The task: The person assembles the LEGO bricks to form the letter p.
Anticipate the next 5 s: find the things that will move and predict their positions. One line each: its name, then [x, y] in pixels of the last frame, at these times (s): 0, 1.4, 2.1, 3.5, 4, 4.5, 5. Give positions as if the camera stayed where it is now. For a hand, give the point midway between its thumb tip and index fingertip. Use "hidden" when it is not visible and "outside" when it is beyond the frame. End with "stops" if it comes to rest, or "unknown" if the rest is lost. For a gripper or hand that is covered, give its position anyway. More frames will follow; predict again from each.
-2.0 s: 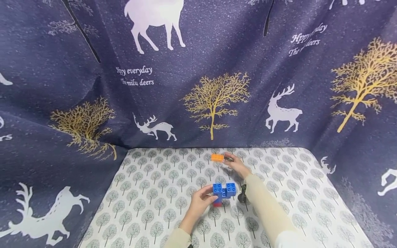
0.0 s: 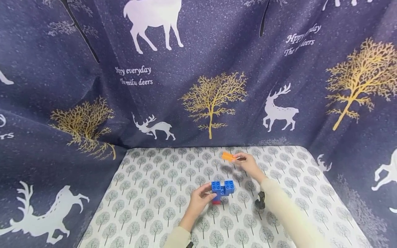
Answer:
orange LEGO brick: [229, 157] [221, 180] stops
right hand: [233, 160] [225, 180] [223, 183] [220, 183] [220, 183] [221, 182] [232, 186]

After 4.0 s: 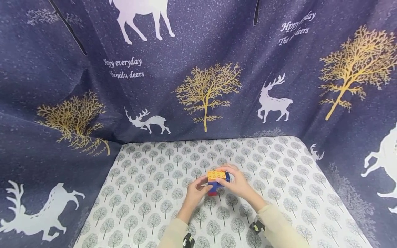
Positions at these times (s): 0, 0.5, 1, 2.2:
orange LEGO brick: [216, 176] [216, 176] [217, 175] [210, 161]
blue and red LEGO assembly: [215, 186] [215, 186] [216, 185] [209, 177]
left hand: [210, 181] [211, 182] [209, 182] [203, 173]
right hand: [215, 176] [216, 175] [227, 179] [220, 168]

